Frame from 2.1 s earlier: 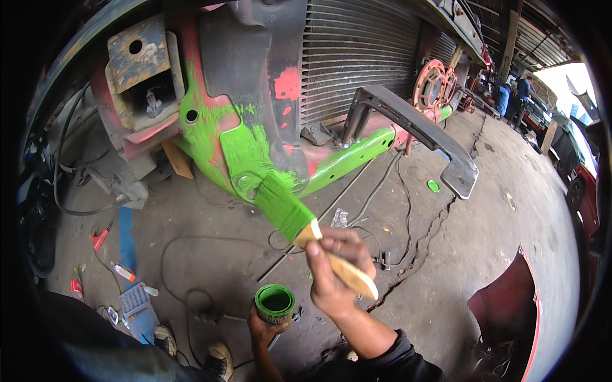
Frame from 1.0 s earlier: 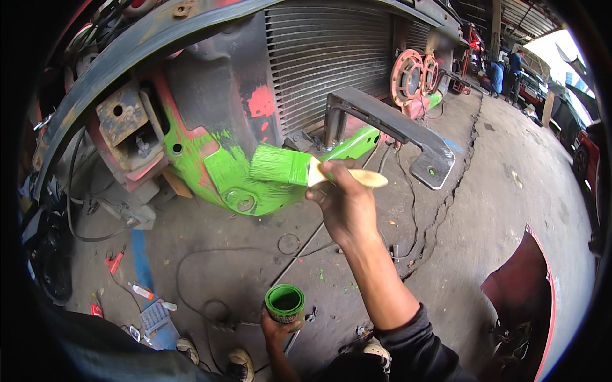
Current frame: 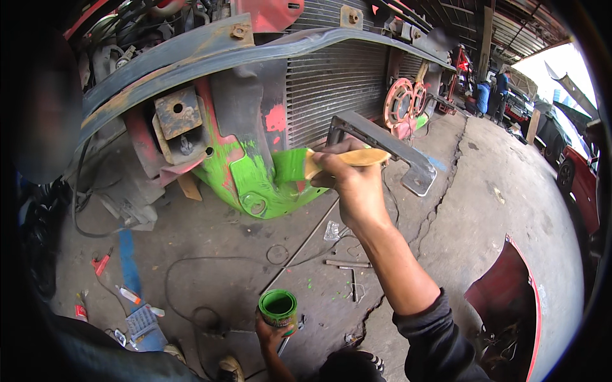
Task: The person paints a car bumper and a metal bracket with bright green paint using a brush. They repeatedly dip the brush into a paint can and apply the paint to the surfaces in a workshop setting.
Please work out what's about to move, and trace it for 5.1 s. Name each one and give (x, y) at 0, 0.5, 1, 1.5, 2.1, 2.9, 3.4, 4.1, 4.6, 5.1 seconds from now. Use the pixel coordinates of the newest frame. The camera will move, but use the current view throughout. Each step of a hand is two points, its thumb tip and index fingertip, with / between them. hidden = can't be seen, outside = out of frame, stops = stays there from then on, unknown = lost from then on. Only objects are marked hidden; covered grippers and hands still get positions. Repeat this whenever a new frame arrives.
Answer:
wooden-handled paintbrush: (314, 164) (326, 184) (343, 278) (340, 264) (313, 295) (313, 286) (311, 266) (312, 272) (334, 279) (340, 277)
open can of green paint: (280, 311) (283, 309) (293, 304) (310, 285) (306, 305) (306, 286) (283, 275) (290, 282) (284, 280) (293, 286)
right hand: (318, 155)/(323, 156) (329, 179)/(334, 183) (348, 277)/(348, 273) (343, 266)/(341, 263) (319, 299)/(308, 294) (311, 291)/(309, 284) (327, 245)/(330, 250) (337, 278)/(335, 271) (358, 287)/(356, 277) (359, 265)/(359, 269)

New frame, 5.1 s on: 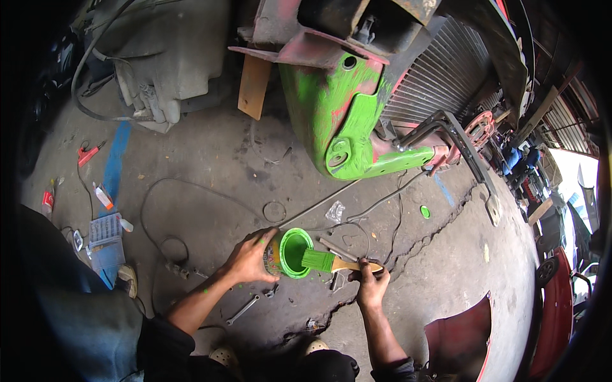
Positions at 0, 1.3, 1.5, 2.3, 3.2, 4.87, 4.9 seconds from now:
wooden-handled paintbrush: (338, 264) (382, 251) (381, 241) (365, 227) (369, 207) (402, 193) (401, 189)
open can of green paint: (290, 254) (283, 266) (281, 268) (276, 272) (274, 278) (262, 257) (262, 257)
left hand: (277, 278)/(274, 226) (272, 290)/(269, 243) (270, 291)/(268, 244) (264, 293)/(264, 246) (259, 299)/(264, 253) (259, 294)/(250, 232) (260, 294)/(251, 233)
right hand: (363, 259)/(360, 263) (400, 254)/(399, 252) (382, 249)/(400, 257) (350, 235)/(366, 246) (374, 216)/(380, 219) (410, 189)/(410, 191) (414, 186)/(412, 187)

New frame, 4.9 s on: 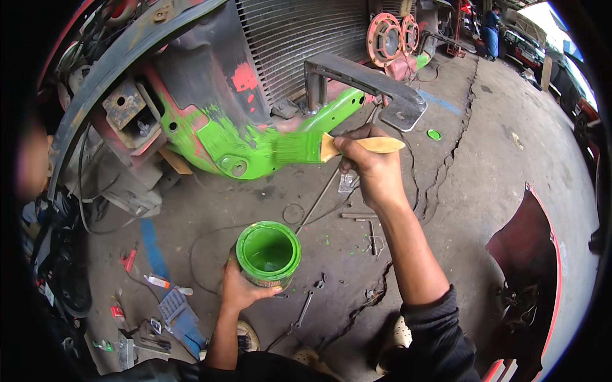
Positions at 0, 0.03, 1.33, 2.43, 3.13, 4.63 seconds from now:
wooden-handled paintbrush: (330, 147) (324, 145) (311, 124) (311, 129) (306, 125) (289, 78)
open can of green paint: (268, 256) (269, 256) (283, 256) (291, 259) (294, 259) (297, 255)
left hand: (279, 286)/(251, 242) (280, 286)/(252, 242) (291, 285)/(263, 242) (294, 287)/(269, 242) (296, 286)/(273, 242) (299, 282)/(276, 237)
right hand: (333, 140)/(340, 139) (332, 135)/(338, 135) (312, 129)/(319, 130) (313, 123)/(319, 129) (307, 112)/(313, 117) (304, 68)/(310, 83)

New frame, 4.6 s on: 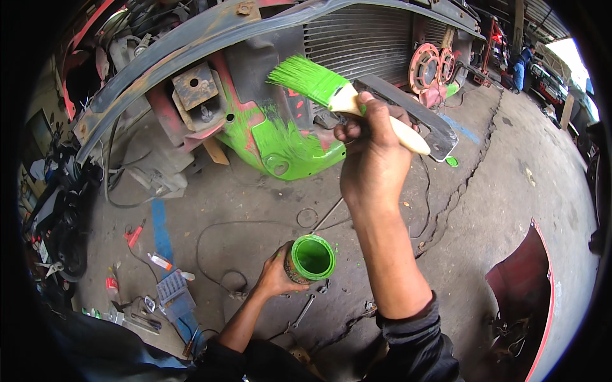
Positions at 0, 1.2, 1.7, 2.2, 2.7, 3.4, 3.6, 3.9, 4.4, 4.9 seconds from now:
wooden-handled paintbrush: (345, 100) (319, 133) (317, 152) (306, 106) (271, 113) (322, 155) (289, 119) (330, 160) (345, 151) (312, 114)
left hand: (307, 286)/(292, 240) (307, 288)/(292, 243) (307, 289)/(292, 243) (307, 288)/(292, 243) (306, 289)/(291, 243) (304, 290)/(289, 244) (306, 290)/(292, 245) (301, 291)/(287, 248) (299, 292)/(283, 246) (296, 292)/(281, 246)
right hand: (361, 94)/(362, 108) (327, 171)/(320, 158) (329, 196)/(321, 186) (314, 152)/(303, 138) (292, 155)/(283, 146) (337, 185)/(329, 172) (311, 159)/(304, 146) (344, 176)/(342, 167) (350, 165)/(353, 153) (329, 103)/(323, 107)

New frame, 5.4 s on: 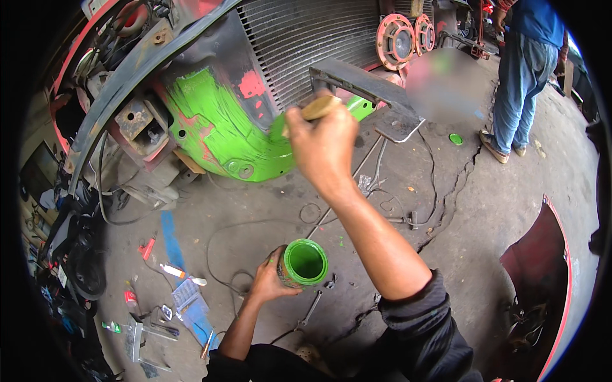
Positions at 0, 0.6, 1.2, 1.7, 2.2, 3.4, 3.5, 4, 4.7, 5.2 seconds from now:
wooden-handled paintbrush: (298, 118) (293, 113) (291, 135) (295, 134) (332, 129) (340, 127) (320, 127) (321, 135) (334, 137) (328, 141)
right hand: (291, 108)/(304, 115) (299, 103)/(300, 108) (294, 144)/(302, 140) (298, 139)/(301, 128) (327, 122)/(338, 129) (328, 123)/(336, 123) (318, 137)/(323, 134) (325, 146)/(329, 136) (343, 155)/(341, 144) (338, 158)/(333, 147)

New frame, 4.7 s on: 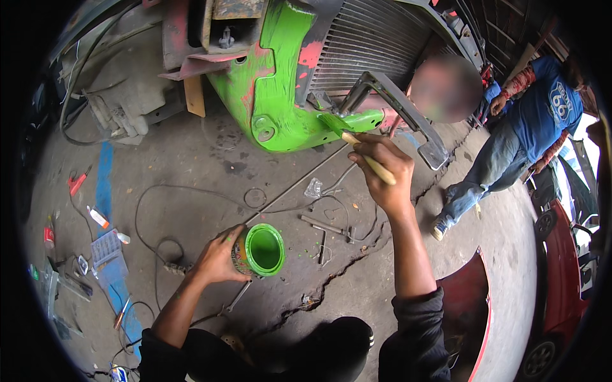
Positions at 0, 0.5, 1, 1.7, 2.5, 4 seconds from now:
wooden-handled paintbrush: (350, 138) (345, 140) (347, 147) (373, 155) (354, 154) (268, 265)
open can of green paint: (259, 251) (257, 251) (257, 251) (251, 253) (248, 249) (260, 267)
left hand: (247, 277)/(241, 223) (246, 277)/(240, 224) (246, 278)/(240, 224) (242, 280)/(236, 228) (243, 275)/(232, 224) (255, 287)/(245, 246)
right hand: (350, 158)/(355, 147) (347, 159)/(348, 148) (351, 166)/(352, 157) (369, 150)/(372, 147) (355, 159)/(359, 153) (265, 273)/(261, 266)

